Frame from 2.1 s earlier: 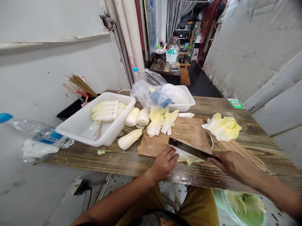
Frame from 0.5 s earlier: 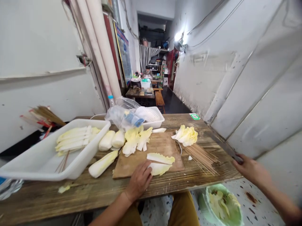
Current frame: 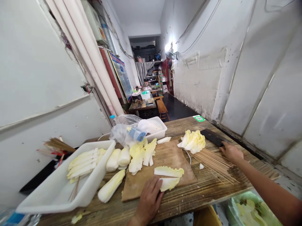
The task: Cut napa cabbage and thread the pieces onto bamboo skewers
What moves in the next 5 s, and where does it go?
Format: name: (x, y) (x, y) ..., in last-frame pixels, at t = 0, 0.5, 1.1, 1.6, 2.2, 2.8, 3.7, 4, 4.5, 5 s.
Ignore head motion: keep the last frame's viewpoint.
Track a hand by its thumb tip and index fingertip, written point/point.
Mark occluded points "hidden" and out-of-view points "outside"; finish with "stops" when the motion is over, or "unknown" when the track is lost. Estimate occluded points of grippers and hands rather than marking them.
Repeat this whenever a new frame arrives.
cabbage leaf half with frilly yellow edge: (169, 171) (169, 171) (169, 171) (169, 171) (174, 207) outside outside outside outside outside
pale cabbage leaf half: (169, 183) (169, 183) (192, 141) hidden hidden hidden hidden hidden hidden hidden
bamboo skewer: hidden hidden hidden hidden (186, 204) (173, 200) outside outside outside outside
left hand: (160, 191)/(163, 180) (158, 190)/(162, 184) (190, 145)/(188, 142) (161, 173)/(163, 167) (159, 199)/(166, 190) outside/(166, 223) (147, 214)/(154, 217) (153, 213)/(158, 217) (155, 212)/(160, 219) (158, 216)/(162, 221)
right hand: (220, 147)/(221, 144) (211, 159)/(213, 156) (209, 171)/(212, 170) (226, 179)/(227, 183) outside/(187, 208) outside/(168, 225) outside outside outside outside

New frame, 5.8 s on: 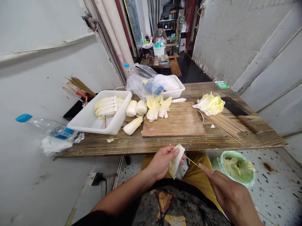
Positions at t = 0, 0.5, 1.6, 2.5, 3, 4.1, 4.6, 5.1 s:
cabbage leaf half with frilly yellow edge: (176, 161) (177, 160) (177, 164) (179, 170) (178, 174) hidden hidden hidden
bamboo skewer: (195, 164) (196, 164) (197, 167) (199, 175) (199, 179) hidden hidden hidden
curved cabbage leaf strip: hidden hidden hidden hidden hidden (152, 111) (164, 110) (180, 138)
left hand: (182, 150)/(182, 153) (182, 152)/(182, 154) (185, 156)/(185, 159) (186, 165)/(187, 169) (187, 171)/(189, 175) (176, 143)/(178, 138) (163, 115)/(167, 111) (174, 129)/(173, 126)
right hand: (211, 179)/(200, 165) (213, 180)/(200, 165) (215, 183)/(202, 169) (218, 193)/(205, 176) (216, 196)/(203, 179) unknown

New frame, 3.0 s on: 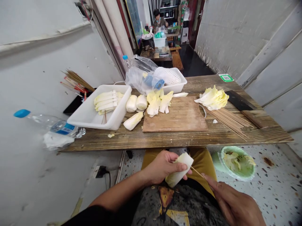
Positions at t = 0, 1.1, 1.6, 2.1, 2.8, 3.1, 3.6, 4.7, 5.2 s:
cabbage leaf half with frilly yellow edge: (179, 170) hidden hidden hidden (206, 165) (206, 166) (207, 167) hidden hidden
bamboo skewer: (200, 175) hidden hidden hidden (197, 153) (198, 155) (198, 156) hidden hidden
curved cabbage leaf strip: hidden (152, 106) (165, 105) (181, 134) (179, 153) (179, 153) (178, 152) (176, 153) (177, 156)
left hand: (189, 167)/(190, 171) (177, 138)/(179, 134) (164, 110)/(168, 106) (176, 125)/(174, 121) (181, 140)/(184, 144) (182, 140)/(184, 145) (182, 141)/(184, 146) (183, 142)/(184, 149) (186, 148)/(185, 152)

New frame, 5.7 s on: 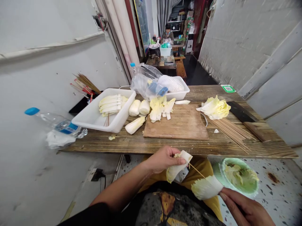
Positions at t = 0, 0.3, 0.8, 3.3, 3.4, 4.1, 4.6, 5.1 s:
cabbage leaf half with frilly yellow edge: (207, 188) (205, 185) (207, 189) hidden hidden (206, 177) (206, 178) (207, 182)
bamboo skewer: (200, 174) (199, 169) (201, 174) hidden hidden (193, 155) (194, 156) (195, 158)
curved cabbage leaf strip: (178, 166) (179, 164) (180, 168) hidden hidden (199, 166) (199, 167) (199, 170)
white cabbage stem piece: hidden hidden hidden (168, 113) (176, 126) (179, 152) (179, 152) (181, 155)
left hand: (187, 162)/(187, 163) (188, 159)/(188, 161) (188, 163)/(188, 164) (169, 100)/(173, 101) (175, 113)/(177, 114) (184, 142)/(185, 144) (185, 143)/(186, 145) (187, 148)/(187, 151)

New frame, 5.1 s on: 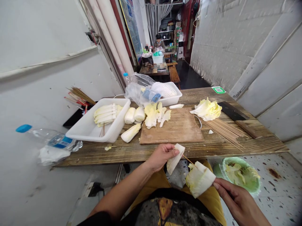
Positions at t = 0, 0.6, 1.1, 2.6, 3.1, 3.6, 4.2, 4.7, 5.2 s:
cleaver with wooden handle: (234, 114) (234, 114) (234, 114) (234, 114) (236, 110) (213, 123) (179, 141) (178, 140) (205, 131)
cabbage leaf half with frilly yellow edge: (203, 184) (204, 187) (204, 185) (184, 124) stops
bamboo skewer: (191, 161) (192, 163) (191, 161) (202, 131) stops
curved cabbage leaf strip: (195, 173) (197, 175) (196, 172) (181, 120) stops
white cabbage stem piece: (175, 159) (177, 161) (177, 162) (173, 151) (176, 141) (174, 142) stops
left hand: (181, 152)/(181, 154) (185, 156)/(183, 158) (183, 156)/(184, 157) (171, 140)/(168, 138) (172, 135)/(166, 130) (165, 143)/(169, 138) (166, 144)/(170, 143) (166, 144)/(169, 143) (167, 135)/(168, 131)
right hand: (212, 188)/(203, 179) (212, 191)/(204, 181) (213, 187)/(203, 177) (206, 124)/(207, 121) (239, 120)/(242, 117) unknown

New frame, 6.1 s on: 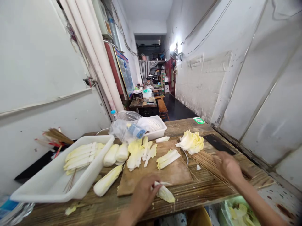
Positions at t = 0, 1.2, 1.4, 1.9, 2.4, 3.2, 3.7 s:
cabbage leaf half with frilly yellow edge: (169, 161) (170, 160) (172, 158) outside outside outside outside
bamboo skewer: (188, 168) (182, 158) (183, 153) (174, 193) (174, 206) (175, 204) (177, 208)
curved cabbage leaf strip: (167, 156) (167, 156) (168, 154) (175, 214) outside (180, 225) outside
white cabbage stem piece: (166, 194) (158, 191) (157, 190) (144, 203) (143, 214) (146, 216) (146, 219)
left hand: (160, 184)/(161, 184) (154, 186)/(154, 194) (155, 187)/(153, 193) (146, 195)/(149, 190) (148, 204)/(152, 196) (150, 207)/(155, 196) (152, 211)/(157, 204)
right hand: (211, 161)/(211, 157) (177, 161)/(179, 157) (179, 156)/(180, 153) (196, 221)/(193, 214) outside outside outside

